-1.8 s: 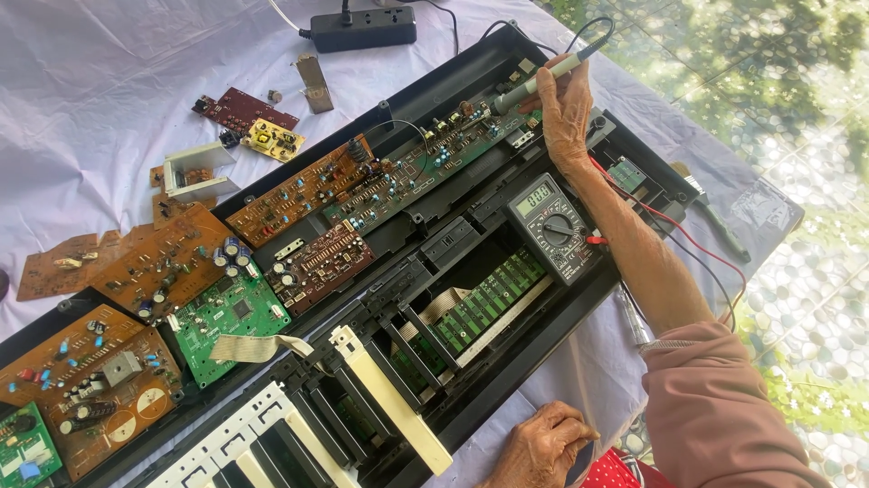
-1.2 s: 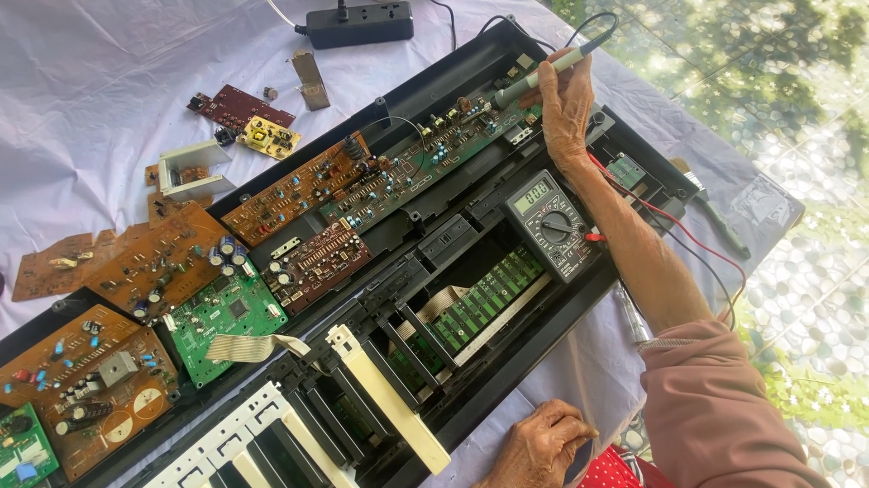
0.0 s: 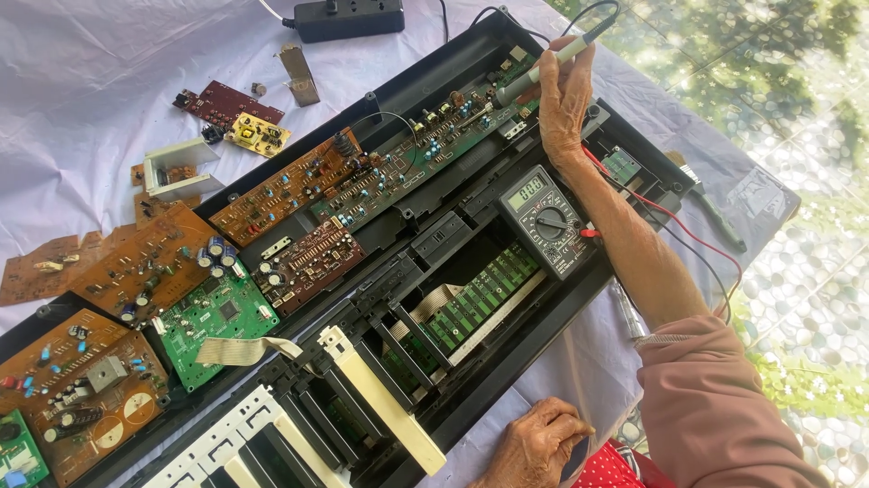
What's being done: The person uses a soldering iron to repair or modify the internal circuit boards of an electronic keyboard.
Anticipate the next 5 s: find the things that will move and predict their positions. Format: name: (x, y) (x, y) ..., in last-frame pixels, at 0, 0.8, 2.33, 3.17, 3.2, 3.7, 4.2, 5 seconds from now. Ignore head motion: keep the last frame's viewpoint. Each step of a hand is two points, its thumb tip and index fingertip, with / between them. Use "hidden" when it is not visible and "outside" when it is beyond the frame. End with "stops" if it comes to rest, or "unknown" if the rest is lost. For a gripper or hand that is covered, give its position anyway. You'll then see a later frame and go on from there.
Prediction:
grey and white soldering iron: (531, 76) (528, 78) (512, 81) (511, 77) (512, 78) (530, 72) stops
right hand: (542, 56)/(554, 45) (539, 59)/(549, 48) (519, 66)/(531, 55) (520, 65)/(535, 52) (522, 64)/(536, 51) (542, 55)/(558, 43) stops

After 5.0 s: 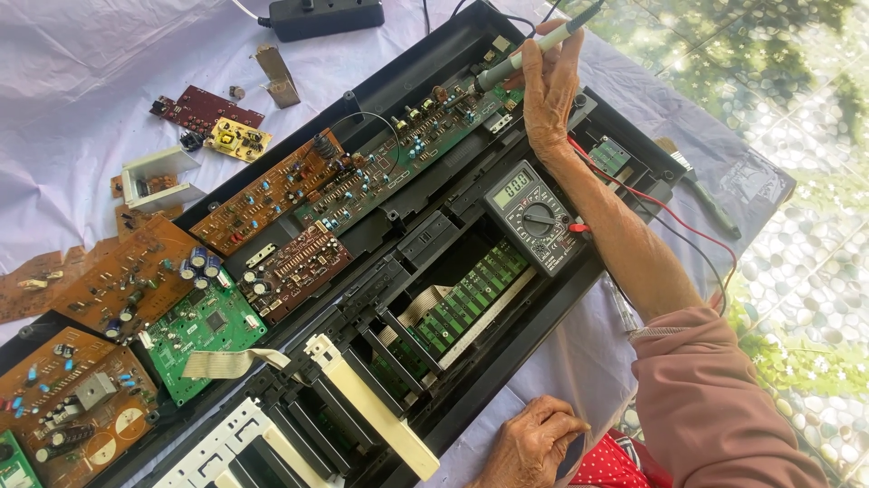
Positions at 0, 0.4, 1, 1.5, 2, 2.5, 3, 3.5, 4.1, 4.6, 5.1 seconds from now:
right hand: (525, 43)/(542, 27) (518, 47)/(536, 30) (514, 51)/(533, 28) (516, 48)/(533, 31) (525, 44)/(540, 25) (521, 48)/(538, 26) (534, 43)/(554, 23) (539, 42)/(559, 20) (537, 41)/(556, 21) stops

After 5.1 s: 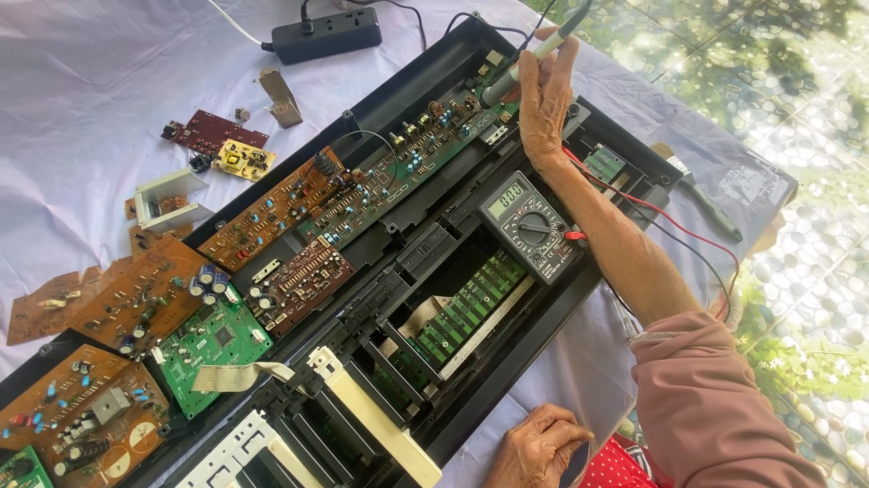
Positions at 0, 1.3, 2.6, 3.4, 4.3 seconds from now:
right hand: (525, 54)/(541, 34) (525, 55)/(538, 39) (511, 61)/(530, 42) (505, 63)/(524, 46) (495, 71)/(517, 53)

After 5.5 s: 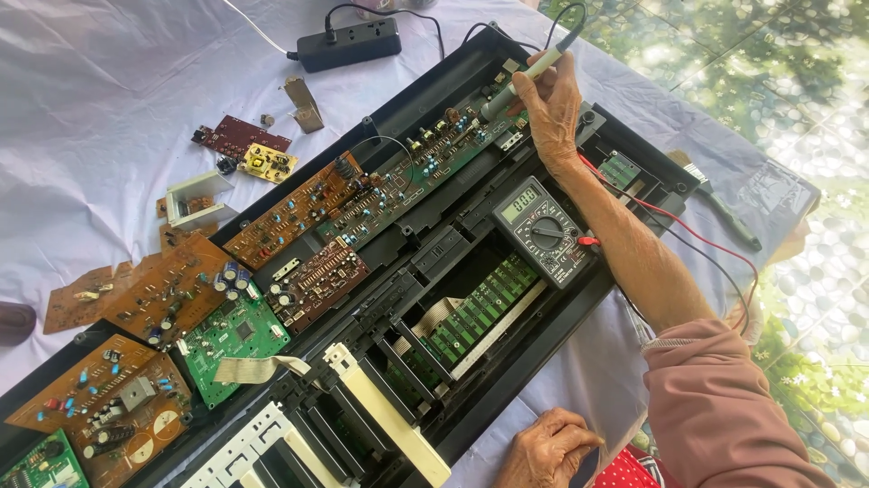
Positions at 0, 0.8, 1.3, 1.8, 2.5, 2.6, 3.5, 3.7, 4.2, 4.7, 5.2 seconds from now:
grey and white soldering iron: (512, 89) (504, 90) (504, 87) (505, 89) (507, 89) (505, 89) (512, 72) (517, 104) (416, 135) (331, 179) (332, 196)
black digital multimeter with test leads: (545, 232) (545, 232) (545, 232) (545, 232) (545, 232) (545, 232) (551, 223) (553, 250) (509, 282) (540, 269) (540, 269)
left hand: (589, 448)/(595, 444) (590, 448)/(597, 444) (590, 448)/(596, 444) (586, 450)/(594, 446) (586, 452)/(596, 447) (586, 452)/(595, 446) (586, 450)/(595, 446) (583, 467)/(595, 463) (568, 474)/(575, 475) (571, 482)/(581, 477) outside
right hand: (510, 77)/(534, 61) (503, 83)/(524, 63) (505, 79)/(525, 64) (506, 81)/(528, 62) (508, 82)/(529, 62) (506, 82)/(528, 61) (521, 75)/(541, 59) (523, 83)/(540, 69) (412, 122)/(425, 105) (331, 171)/(347, 149) (338, 181)/(350, 160)

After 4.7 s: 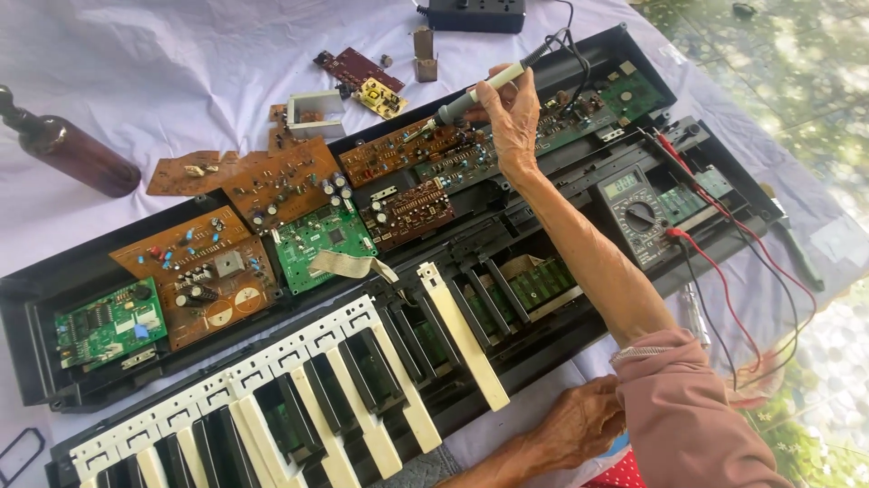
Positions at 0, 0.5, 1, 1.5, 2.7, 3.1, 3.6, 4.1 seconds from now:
grey and white soldering iron: (472, 96) (467, 113) (480, 113) (484, 102) (391, 134) (393, 143) (396, 145) (409, 140)
left hand: (621, 422)/(633, 418) (617, 432)/(622, 429) (591, 426)/(595, 427) (404, 342)/(373, 303) (407, 349)/(377, 309) (411, 348)/(373, 301) stops
right hand: (478, 87)/(494, 73) (479, 99)/(494, 83) (486, 103)/(501, 90) (496, 95)/(511, 80) (421, 120)/(418, 108) (423, 131)/(423, 119) stops

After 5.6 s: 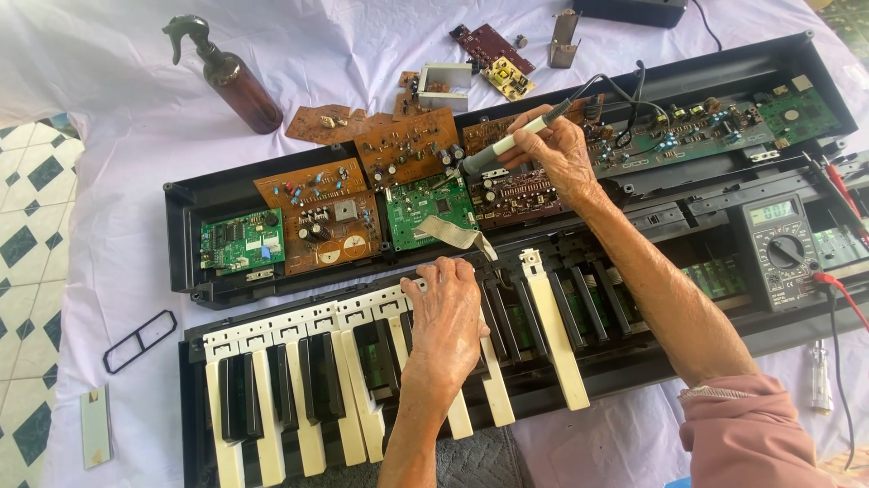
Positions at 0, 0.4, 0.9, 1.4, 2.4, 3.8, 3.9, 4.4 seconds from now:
grey and white soldering iron: (496, 149) (505, 143) (491, 151) (487, 154) (487, 153) (505, 120) stops
right hand: (517, 126)/(515, 126) (527, 118)/(525, 119) (512, 133)/(508, 130) (509, 135)/(506, 132) (511, 135)/(507, 131) (533, 124)/(534, 107) (531, 125)/(532, 109) (525, 128)/(526, 113)

